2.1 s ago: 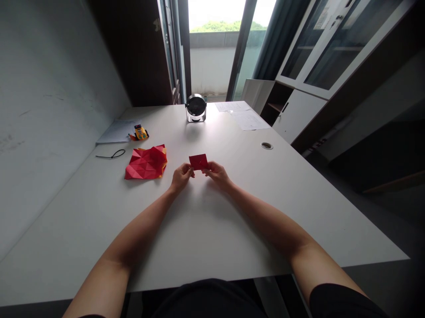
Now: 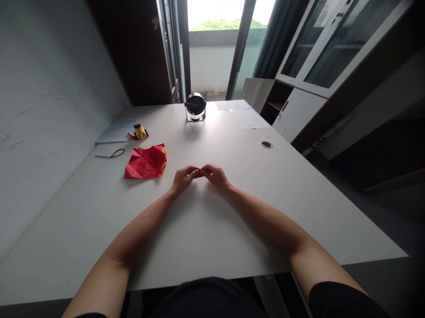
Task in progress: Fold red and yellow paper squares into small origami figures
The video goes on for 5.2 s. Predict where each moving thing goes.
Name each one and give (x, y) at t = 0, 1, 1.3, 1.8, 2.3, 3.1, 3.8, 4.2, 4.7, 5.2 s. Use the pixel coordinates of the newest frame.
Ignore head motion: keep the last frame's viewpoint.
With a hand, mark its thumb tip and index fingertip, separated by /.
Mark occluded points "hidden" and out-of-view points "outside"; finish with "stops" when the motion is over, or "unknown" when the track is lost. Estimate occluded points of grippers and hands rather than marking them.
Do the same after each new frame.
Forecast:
left hand: (199, 172)/(199, 172) (194, 167)/(195, 169) (193, 166)/(194, 169) (194, 166)/(194, 170) (198, 169)/(199, 169) (197, 169)/(196, 170) (197, 170)/(197, 169) (197, 170)/(198, 170) (185, 163)/(184, 164) (189, 165)/(189, 165)
right hand: (202, 172)/(201, 174) (201, 170)/(208, 175) (204, 169)/(205, 174) (203, 171)/(202, 171) (205, 169)/(201, 168) (201, 171)/(202, 170) (200, 172)/(200, 174) (202, 171)/(202, 173) (209, 167)/(208, 168) (203, 174)/(202, 168)

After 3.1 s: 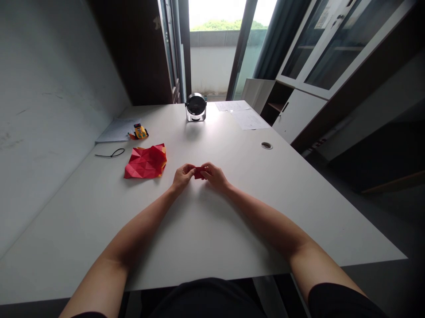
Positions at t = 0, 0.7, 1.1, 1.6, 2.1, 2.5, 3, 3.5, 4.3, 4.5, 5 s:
small red origami boat: (199, 173) (198, 172) (198, 174) (196, 166) (197, 168) (199, 171) (200, 171) (201, 174) (198, 168) (198, 167) (225, 147)
left hand: (197, 169)/(196, 170) (197, 170)/(197, 169) (197, 170)/(197, 171) (185, 163)/(184, 164) (189, 165)/(188, 165) (193, 168)/(193, 167) (195, 171)/(196, 172) (198, 175)/(197, 176) (190, 171)/(192, 171) (189, 169)/(191, 167) (186, 166)/(185, 160)
right hand: (201, 172)/(202, 170) (200, 172)/(200, 174) (202, 171)/(201, 173) (208, 167)/(208, 168) (202, 175)/(201, 169) (202, 172)/(202, 172) (202, 172)/(203, 174) (200, 175)/(204, 177) (207, 170)/(208, 172) (208, 170)/(208, 172) (233, 154)/(232, 155)

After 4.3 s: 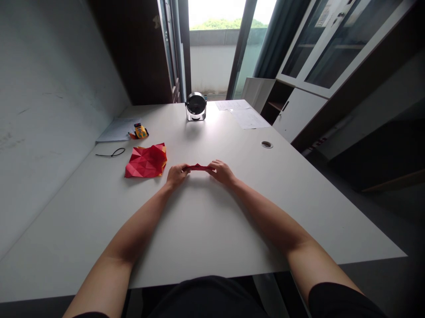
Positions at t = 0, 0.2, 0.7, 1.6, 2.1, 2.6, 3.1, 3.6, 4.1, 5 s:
small red origami boat: (198, 167) (198, 166) (225, 146) (250, 148) stops
creased red paper square: (146, 162) (146, 162) (146, 162) (144, 160) (133, 158) (131, 153) (181, 153) (199, 165) stops
left hand: (190, 170)/(192, 170) (189, 168)/(191, 166) (187, 165)/(186, 159) (171, 161)/(171, 157) (148, 161)/(149, 159) (141, 158)/(143, 156) (180, 166)/(184, 167) (198, 180)/(203, 182) (191, 176)/(196, 164) (183, 170)/(186, 167)
right hand: (207, 169)/(208, 172) (208, 169)/(208, 171) (233, 154)/(233, 154) (251, 152)/(251, 151) (225, 159)/(223, 160) (219, 161)/(218, 163) (218, 162)/(217, 163) (213, 163)/(210, 162) (209, 177)/(205, 165) (212, 170)/(210, 164)

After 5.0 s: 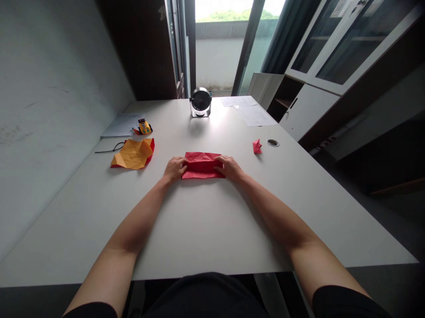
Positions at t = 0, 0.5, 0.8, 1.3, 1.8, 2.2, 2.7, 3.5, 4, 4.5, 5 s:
left hand: (187, 167)/(190, 164) (184, 159)/(184, 159) (184, 158)/(184, 158) (187, 161)/(189, 157) (196, 172)/(199, 165) (199, 175)/(199, 163) unknown
right hand: (215, 167)/(213, 162) (217, 163)/(216, 163) (218, 159)/(217, 154) (216, 165)/(212, 160) (208, 172)/(201, 166) (205, 175)/(202, 163) (205, 174)/(203, 163) (205, 173)/(201, 165) (205, 174)/(202, 163) (208, 173)/(201, 165) (208, 173)/(202, 166)

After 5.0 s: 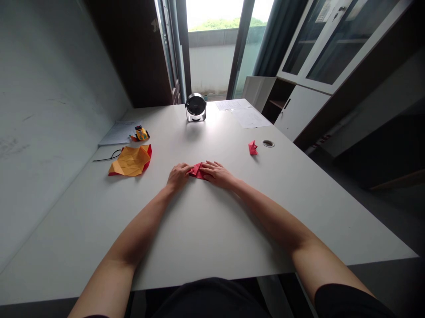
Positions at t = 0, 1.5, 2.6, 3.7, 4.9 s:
left hand: (187, 173)/(195, 167) (199, 180)/(204, 171) (190, 173)/(191, 173) (197, 175)/(199, 170) (193, 168)/(193, 159)
right hand: (205, 176)/(200, 170) (208, 169)/(209, 160) (205, 174)/(203, 164) (210, 166)/(203, 163) (205, 168)/(204, 166)

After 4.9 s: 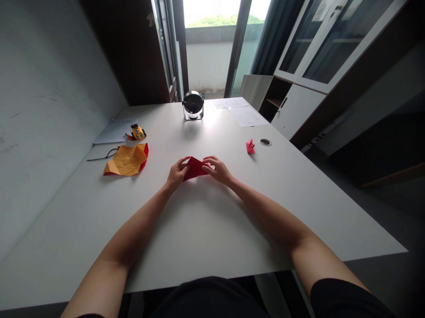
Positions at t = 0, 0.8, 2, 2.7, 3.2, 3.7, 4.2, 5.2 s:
creased red paper square: (195, 168) (197, 181) (188, 170) (197, 167) (202, 169) (202, 174) (202, 171) (198, 172)
left hand: (191, 167)/(190, 158) (196, 170)/(196, 171) (179, 159)/(179, 163) (187, 162)/(186, 164) (190, 164)/(189, 165) (192, 166)/(193, 164) (198, 173)/(196, 159) (189, 172)/(194, 172)
right hand: (203, 167)/(201, 165) (200, 174)/(200, 177) (208, 161)/(208, 167) (200, 170)/(199, 163) (202, 168)/(202, 160) (204, 166)/(205, 167) (209, 165)/(204, 162) (204, 168)/(201, 169)

